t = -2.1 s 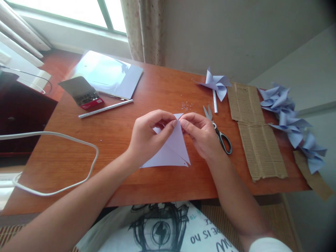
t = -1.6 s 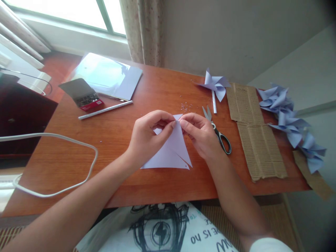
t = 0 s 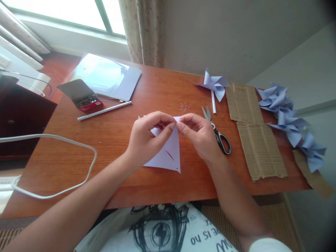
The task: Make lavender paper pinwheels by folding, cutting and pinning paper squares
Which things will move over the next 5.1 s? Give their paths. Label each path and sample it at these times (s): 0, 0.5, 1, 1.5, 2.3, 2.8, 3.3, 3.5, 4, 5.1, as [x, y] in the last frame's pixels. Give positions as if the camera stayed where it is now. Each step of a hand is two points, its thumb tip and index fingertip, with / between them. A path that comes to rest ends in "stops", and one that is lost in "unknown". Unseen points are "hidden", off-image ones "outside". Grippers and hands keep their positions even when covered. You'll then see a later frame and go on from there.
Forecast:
lavender paper square with diagonal slits: [164, 148] [165, 149] [163, 148] [164, 148] [165, 147] [163, 142] [163, 136] stops
black-handled scissors: [215, 130] [215, 130] [215, 130] [215, 130] [211, 129] [191, 116] [181, 126] [182, 124] stops
left hand: [176, 127]/[176, 126] [178, 127]/[175, 127] [177, 127]/[175, 128] [176, 128]/[174, 129] [177, 127]/[175, 129] [174, 123]/[171, 123] [170, 118]/[171, 119] stops
right hand: [176, 125]/[178, 126] [177, 124]/[179, 126] [176, 125]/[177, 127] [182, 123]/[181, 125] [211, 143]/[214, 132] [193, 140]/[182, 117] [179, 142]/[182, 116] [182, 138]/[185, 115] [185, 136]/[188, 111] [183, 139]/[186, 114]

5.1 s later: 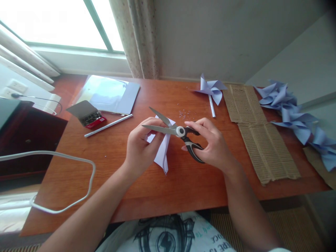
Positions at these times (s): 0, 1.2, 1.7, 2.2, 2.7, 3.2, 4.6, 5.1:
lavender paper square with diagonal slits: [163, 146] [164, 147] [164, 146] [164, 148] [166, 153] [164, 150] [166, 154] [174, 135]
black-handled scissors: [182, 132] [182, 132] [195, 124] [205, 118] [211, 129] [214, 141] stops
left hand: [168, 131]/[170, 131] [168, 132]/[172, 131] [169, 130]/[169, 132] [169, 131]/[167, 132] [172, 133]/[171, 135] [169, 131]/[168, 132] [171, 134]/[171, 135] [160, 121]/[157, 115]
right hand: [183, 147]/[183, 123] [184, 147]/[184, 123] [190, 139]/[192, 120] [202, 125]/[202, 123] [212, 138]/[217, 137] [186, 141]/[186, 134] [175, 133]/[177, 136] [197, 119]/[198, 121]

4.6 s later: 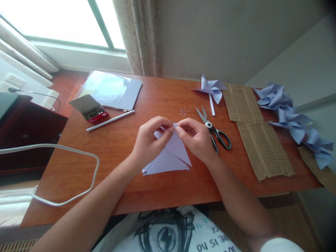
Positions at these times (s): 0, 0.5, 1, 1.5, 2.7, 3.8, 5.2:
lavender paper square with diagonal slits: [167, 148] [175, 130] [172, 135] [171, 158] [166, 155] stops
left hand: [173, 129]/[172, 130] [163, 116]/[159, 111] [165, 118]/[161, 123] [175, 137]/[175, 134] [173, 132]/[176, 131] [176, 128]/[177, 131] [176, 129]/[180, 132]
right hand: [177, 128]/[178, 131] [198, 114]/[199, 117] [204, 108]/[200, 117] [174, 135]/[175, 131] [179, 127]/[177, 127] [180, 129]/[174, 129] [178, 129]/[178, 129]

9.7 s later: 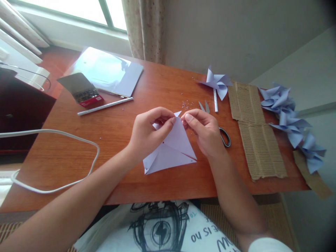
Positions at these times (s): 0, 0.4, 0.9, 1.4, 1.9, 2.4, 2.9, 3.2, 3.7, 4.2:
left hand: [175, 121]/[175, 122] [178, 122]/[177, 124] [175, 123]/[177, 125] [179, 124]/[178, 124] [180, 121]/[178, 124] [180, 120]/[175, 121] [182, 120]/[176, 122] [183, 121]/[175, 121] [179, 121]/[174, 121] [181, 123]/[177, 122]
right hand: [184, 117]/[182, 122] [181, 120]/[182, 121] [176, 122]/[181, 123] [179, 119]/[181, 122] [180, 119]/[181, 121] [178, 120]/[178, 124] [176, 120]/[177, 125] [176, 121]/[178, 126] [175, 123]/[178, 126] [178, 119]/[181, 125]

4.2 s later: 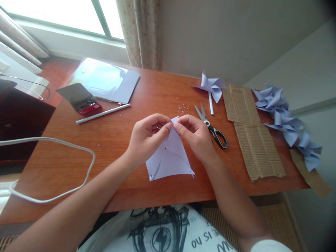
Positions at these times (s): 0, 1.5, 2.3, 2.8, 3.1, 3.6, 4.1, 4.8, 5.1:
lavender paper square with diagonal slits: [167, 150] [165, 149] [166, 146] stops
black-handled scissors: [209, 126] [207, 127] [210, 119] [186, 130] stops
right hand: [173, 124]/[176, 129] [212, 135]/[214, 129] [220, 145]/[202, 122] [185, 145]/[186, 125] [185, 144]/[187, 123] [188, 143]/[188, 123] [189, 144]/[188, 125] stops

